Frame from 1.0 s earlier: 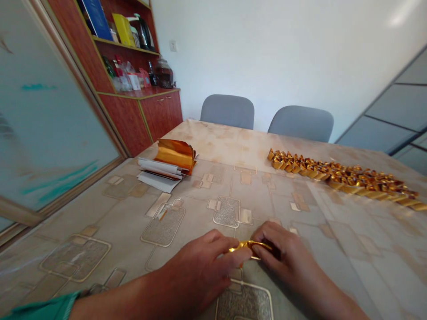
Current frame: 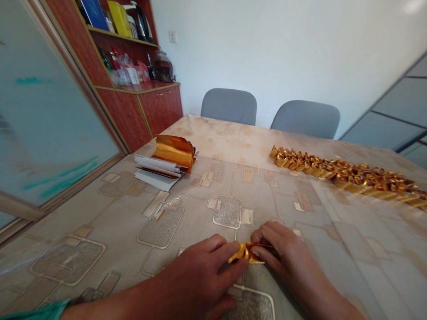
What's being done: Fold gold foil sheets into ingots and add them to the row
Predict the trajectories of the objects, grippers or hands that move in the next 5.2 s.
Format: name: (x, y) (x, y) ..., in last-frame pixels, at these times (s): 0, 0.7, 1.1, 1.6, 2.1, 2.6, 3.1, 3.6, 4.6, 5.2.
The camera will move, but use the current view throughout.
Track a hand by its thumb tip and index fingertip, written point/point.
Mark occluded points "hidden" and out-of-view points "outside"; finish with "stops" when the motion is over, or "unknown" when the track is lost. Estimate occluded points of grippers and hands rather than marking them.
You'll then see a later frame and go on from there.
folded gold foil sheet: (246, 253) (246, 251) (247, 252) (246, 252) (244, 252) (246, 250) (250, 255) (260, 257) (265, 260) (257, 239)
left hand: (233, 303)/(253, 271) (236, 305)/(250, 277) (236, 304)/(251, 276) (232, 314)/(257, 268) (231, 314)/(247, 278) (245, 252)/(241, 246) (243, 253)/(246, 253) (253, 246)/(251, 253) (264, 258)/(250, 255) (260, 244)/(245, 239)
right hand: (252, 247)/(256, 253) (249, 246)/(254, 253) (255, 246)/(257, 254) (250, 244)/(254, 252) (248, 249)/(253, 251) (247, 249)/(256, 252) (254, 249)/(256, 251) (268, 243)/(271, 249) (279, 245)/(278, 248) (266, 253)/(269, 252)

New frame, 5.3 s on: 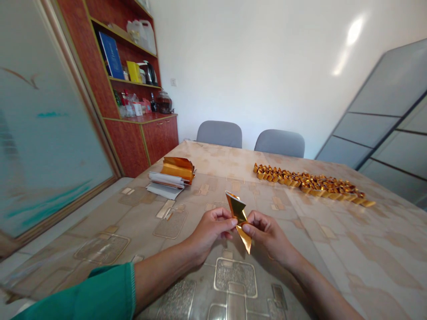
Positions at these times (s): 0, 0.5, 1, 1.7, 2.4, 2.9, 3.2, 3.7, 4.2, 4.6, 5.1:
folded gold foil sheet: (240, 221) (240, 226) (236, 220) (236, 216) (236, 215) (233, 215) (234, 218) (235, 220) (235, 210) (238, 213) (239, 215)
left hand: (241, 223)/(234, 222) (242, 223)/(237, 227) (237, 217)/(233, 219) (242, 222)/(240, 223) (241, 220)/(239, 223) (234, 209)/(233, 210) (233, 210)/(222, 209) (235, 215)/(235, 212) (236, 217)/(233, 215) (238, 220)/(231, 219) (242, 223)/(231, 220)
right hand: (244, 225)/(249, 232) (245, 223)/(250, 234) (249, 223)/(244, 212) (246, 224)/(248, 231) (246, 221)/(249, 229) (243, 234)/(238, 225) (242, 238)/(237, 225) (241, 240)/(236, 240) (240, 230)/(239, 234) (240, 221)/(246, 233) (238, 228)/(244, 237)

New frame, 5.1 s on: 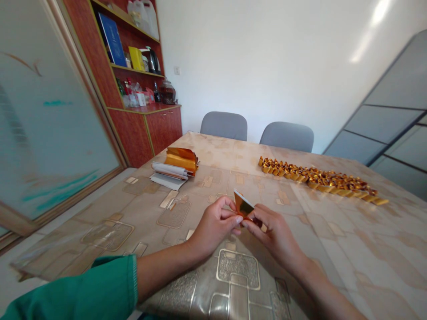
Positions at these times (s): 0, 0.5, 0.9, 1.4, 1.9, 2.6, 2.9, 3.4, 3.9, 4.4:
left hand: (247, 216)/(236, 212) (246, 214)/(235, 214) (244, 213)/(238, 212) (243, 212)/(239, 210) (245, 217)/(237, 216) (242, 211)/(231, 212) (243, 213)/(236, 211) (243, 211)/(239, 209) (240, 215)/(246, 209) (241, 212)/(245, 211)
right hand: (243, 221)/(248, 230) (246, 217)/(250, 225) (245, 215)/(247, 221) (246, 216)/(252, 223) (242, 217)/(250, 227) (245, 215)/(254, 229) (243, 220)/(245, 228) (244, 217)/(249, 228) (249, 211)/(256, 225) (249, 215)/(253, 201)

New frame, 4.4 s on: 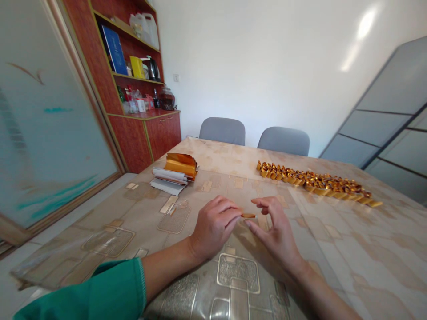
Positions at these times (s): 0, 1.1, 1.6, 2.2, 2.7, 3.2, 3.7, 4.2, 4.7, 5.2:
folded gold foil sheet: (247, 216) (239, 223) (238, 218) (239, 212) (241, 213) (242, 214) (243, 214) (242, 216) (239, 211) (240, 213)
left hand: (240, 215)/(244, 215) (237, 215)/(233, 216) (239, 217)/(237, 213) (240, 213)/(233, 210) (242, 214)/(235, 212) (242, 213)/(234, 214) (243, 215)/(236, 216) (244, 218)/(236, 212) (239, 214)/(231, 210) (241, 218)/(231, 215)
right hand: (248, 219)/(252, 205) (244, 231)/(233, 227) (243, 234)/(236, 232) (242, 218)/(247, 227) (242, 217)/(246, 226) (246, 217)/(249, 228) (243, 218)/(247, 229) (243, 220)/(249, 225) (247, 217)/(249, 221) (246, 216)/(251, 226)

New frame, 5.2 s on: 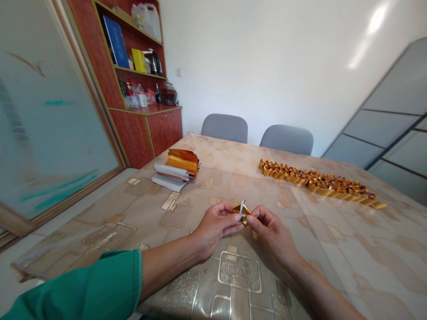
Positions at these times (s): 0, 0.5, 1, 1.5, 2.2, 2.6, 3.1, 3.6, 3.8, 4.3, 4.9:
left hand: (244, 217)/(234, 213) (245, 216)/(235, 214) (245, 216)/(239, 212) (245, 216)/(235, 212) (244, 217)/(235, 213) (245, 218)/(237, 214) (246, 212)/(239, 213) (249, 218)/(241, 220) (245, 210)/(239, 213) (250, 221)/(240, 224) (244, 210)/(239, 211)

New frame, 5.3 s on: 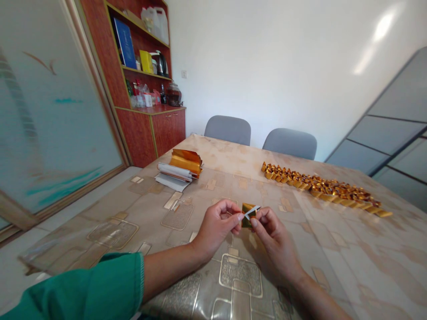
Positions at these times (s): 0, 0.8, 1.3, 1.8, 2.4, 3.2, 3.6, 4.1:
folded gold foil sheet: (250, 214) (255, 224) (258, 233) (257, 232) (250, 231) stops
left hand: (246, 214)/(241, 215) (252, 222)/(246, 223) (255, 232)/(252, 232) (253, 232)/(252, 232) (249, 226)/(246, 214) (253, 226)/(244, 219) (255, 228)/(244, 222) (254, 232)/(244, 224)
right hand: (252, 219)/(254, 224) (263, 214)/(251, 223) (263, 224)/(257, 234) (263, 227)/(254, 232) (257, 225)/(253, 232) (253, 226)/(253, 234) stops

